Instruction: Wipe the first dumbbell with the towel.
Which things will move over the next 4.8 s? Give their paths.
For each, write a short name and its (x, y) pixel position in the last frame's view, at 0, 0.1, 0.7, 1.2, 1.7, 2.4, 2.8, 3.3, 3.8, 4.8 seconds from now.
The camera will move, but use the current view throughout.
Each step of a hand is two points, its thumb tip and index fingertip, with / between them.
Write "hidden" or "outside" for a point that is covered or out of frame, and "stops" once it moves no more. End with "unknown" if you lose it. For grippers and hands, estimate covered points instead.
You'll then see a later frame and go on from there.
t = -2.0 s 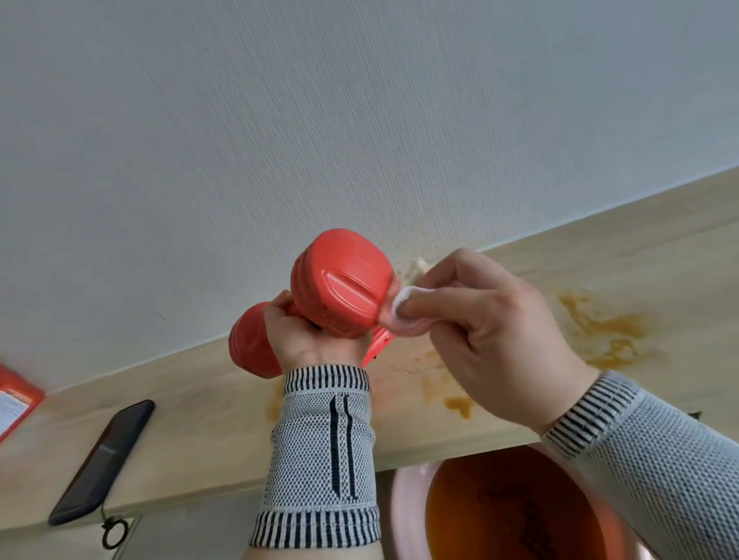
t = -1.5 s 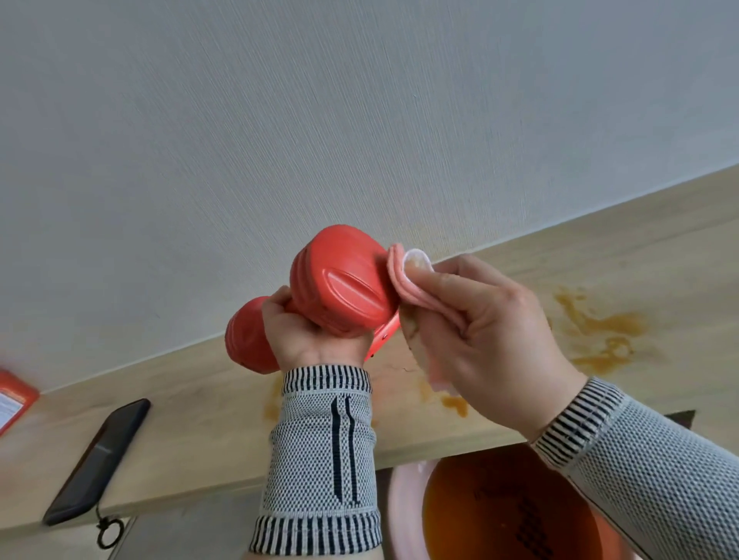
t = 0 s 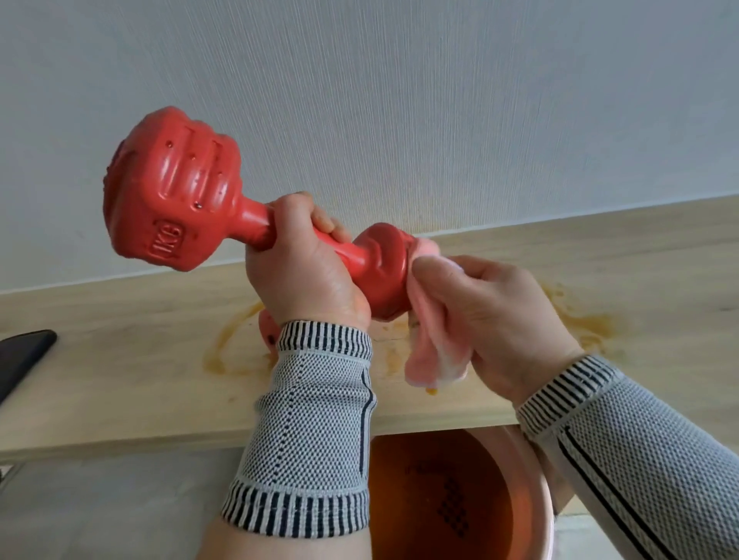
red dumbbell: (289, 233) (299, 237) (291, 249) (286, 247) (280, 250) (279, 256) (271, 269) (275, 274) (293, 227) (310, 254)
pink and white towel: (432, 321) (442, 310) (426, 320) (425, 327) (427, 325) (419, 336) (421, 325) (422, 323) (427, 325) (433, 319)
left hand: (311, 200)/(311, 219) (320, 205)/(320, 222) (313, 216)/(311, 231) (310, 213)/(309, 231) (299, 218)/(297, 230) (298, 219)/(297, 230) (284, 229)/(278, 243) (286, 232)/(280, 246) (302, 184)/(329, 223) (325, 202)/(329, 231)
right hand: (410, 271)/(410, 284) (419, 254)/(413, 279) (417, 251)/(397, 304) (401, 268)/(404, 310) (414, 259)/(414, 303) (397, 291)/(407, 326) (397, 289)/(403, 312) (397, 285)/(405, 307) (413, 258)/(409, 321) (427, 261)/(439, 312)

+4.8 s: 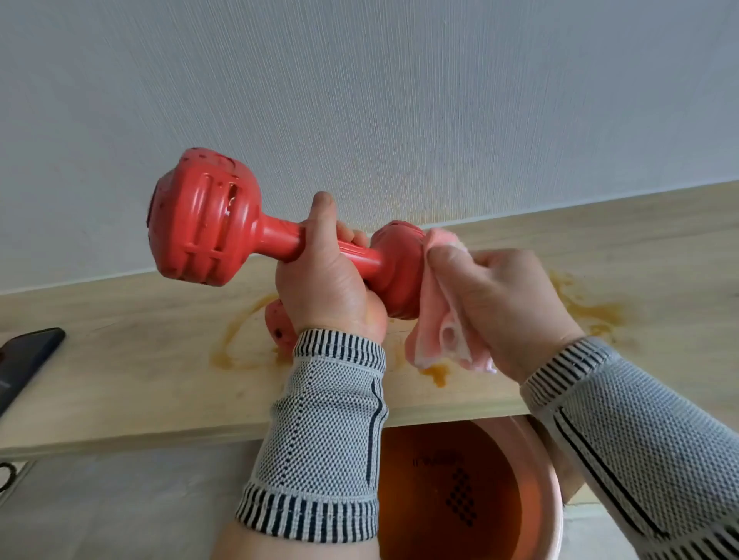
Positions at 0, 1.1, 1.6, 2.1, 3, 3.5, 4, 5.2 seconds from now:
red dumbbell: (315, 246) (318, 246) (324, 249) (303, 259) (302, 260) (301, 249) (302, 254) (297, 256)
pink and white towel: (441, 309) (443, 318) (446, 321) (433, 310) (439, 306) (445, 320) (447, 331) (436, 314)
left hand: (330, 193)/(335, 223) (328, 194)/(335, 225) (334, 198)/(338, 227) (314, 204)/(321, 228) (319, 211)/(317, 234) (320, 203)/(325, 228) (305, 198)/(307, 230) (312, 208)/(313, 226)
right hand: (435, 252)/(448, 302) (426, 259)/(440, 296) (428, 275)/(437, 304) (412, 283)/(418, 292) (432, 254)/(443, 293) (422, 255)/(423, 307) (434, 245)/(416, 303) (428, 258)/(431, 299)

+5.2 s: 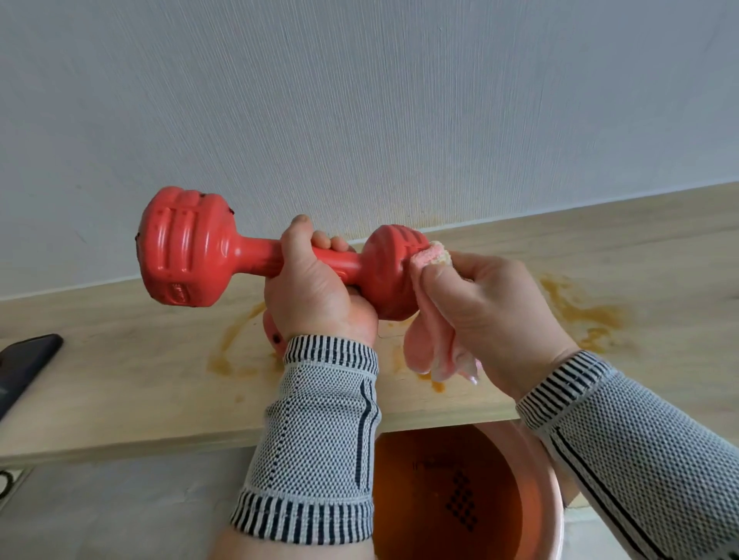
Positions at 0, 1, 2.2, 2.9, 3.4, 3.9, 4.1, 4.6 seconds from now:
red dumbbell: (294, 261) (300, 257) (294, 274) (307, 269) (296, 258) (309, 249) (310, 250) (316, 247)
pink and white towel: (434, 319) (428, 321) (433, 326) (436, 333) (429, 339) (439, 324) (442, 319) (445, 327)
left hand: (310, 214)/(310, 231) (320, 218)/(320, 234) (308, 234)/(302, 254) (312, 221)/(325, 244) (294, 213)/(303, 232) (313, 206)/(319, 223) (314, 205)/(319, 225) (322, 203)/(325, 219)
right hand: (425, 263)/(428, 303) (417, 270)/(424, 308) (415, 269)/(420, 315) (411, 273)/(431, 326) (402, 289)/(408, 333) (415, 260)/(415, 309) (429, 260)/(414, 305) (429, 260)/(442, 317)

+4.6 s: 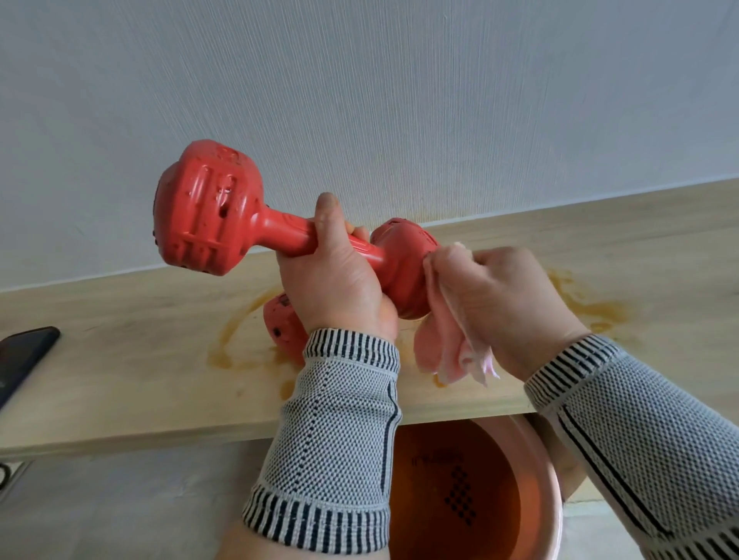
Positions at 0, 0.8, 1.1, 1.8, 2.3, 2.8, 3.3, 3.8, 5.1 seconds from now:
red dumbbell: (318, 239) (306, 259) (298, 264) (323, 235) (302, 254) (315, 250) (306, 253) (302, 258) (311, 252)
pink and white towel: (448, 321) (454, 305) (445, 307) (452, 311) (426, 276) (444, 313) (432, 311) (436, 313) (428, 316)
left hand: (324, 194)/(327, 211) (320, 214)/(318, 236) (319, 223)/(314, 240) (319, 189)/(346, 215) (309, 202)/(315, 229) (330, 205)/(328, 229) (322, 206)/(319, 228) (317, 216)/(316, 233) (331, 223)/(334, 230)
right hand: (433, 252)/(445, 310) (440, 226)/(455, 232) (417, 243)/(430, 242) (463, 217)/(419, 256) (415, 255)/(415, 216) (430, 269)/(439, 300) (423, 282)/(422, 293) (422, 265)/(428, 292) (422, 282)/(427, 305)

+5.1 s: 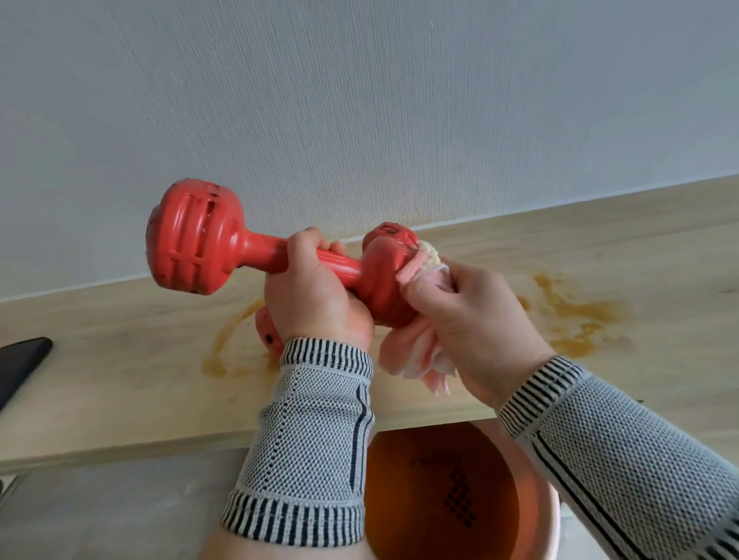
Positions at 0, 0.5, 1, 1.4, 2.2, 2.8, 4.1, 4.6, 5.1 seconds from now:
red dumbbell: (300, 259) (289, 274) (323, 251) (338, 241) (382, 240) (390, 221) (384, 228) (381, 229) (327, 224)
pink and white towel: (418, 321) (414, 305) (402, 283) (412, 276) (468, 244) (529, 201) (443, 266) (491, 320) (505, 221)
left hand: (320, 229)/(323, 237) (301, 234)/(293, 251) (347, 217)/(343, 236) (362, 209)/(356, 226) (391, 184)/(398, 215) (370, 187)/(414, 181) (424, 202)/(421, 226) (405, 188)/(392, 207) (347, 185)/(341, 202)
right hand: (411, 287)/(417, 310) (391, 269)/(387, 239) (396, 260)/(375, 243) (414, 279)/(400, 269) (473, 224)/(450, 235) (551, 175)/(497, 170) (438, 287)/(451, 272) (474, 227)/(409, 253) (534, 189)/(486, 221)

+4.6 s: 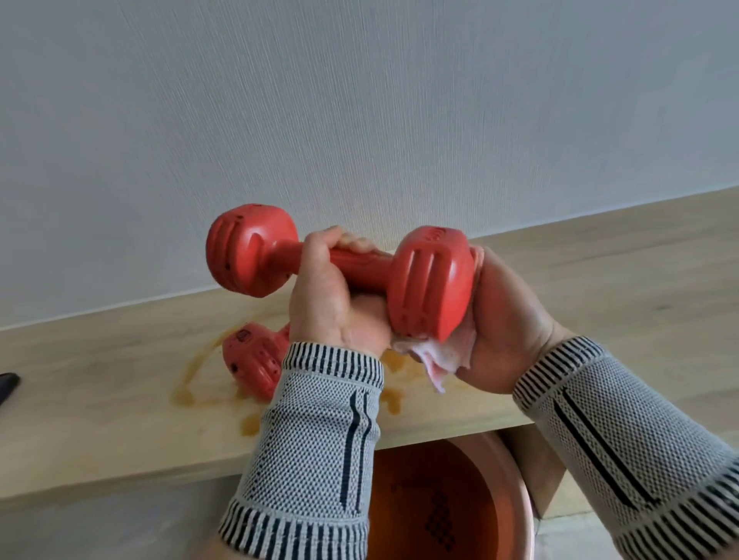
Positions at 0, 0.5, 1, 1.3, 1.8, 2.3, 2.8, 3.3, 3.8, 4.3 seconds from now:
red dumbbell: (335, 263) (286, 259) (352, 275) (319, 264) (330, 269) (371, 271) (437, 287) (470, 260) (461, 263) (387, 256)
pink and white towel: (441, 344) (445, 254) (443, 268) (427, 357) (392, 272) (389, 312) (451, 274) (476, 244) (487, 239) (511, 218)
left hand: (357, 225)/(342, 243) (305, 222)/(298, 239) (384, 252)/(369, 262) (344, 228)/(331, 245) (348, 235)/(349, 252) (369, 232)/(381, 252) (435, 295)/(467, 283) (454, 306)/(430, 293) (430, 297)/(413, 290) (357, 276)/(352, 265)
right hand: (422, 258)/(366, 283) (468, 225)/(428, 254) (425, 261)/(413, 282) (413, 280)/(367, 294) (394, 276)/(384, 252) (377, 322)/(405, 325) (435, 253)/(440, 286) (464, 207)/(469, 235) (493, 202)/(480, 213) (504, 204)/(501, 222)

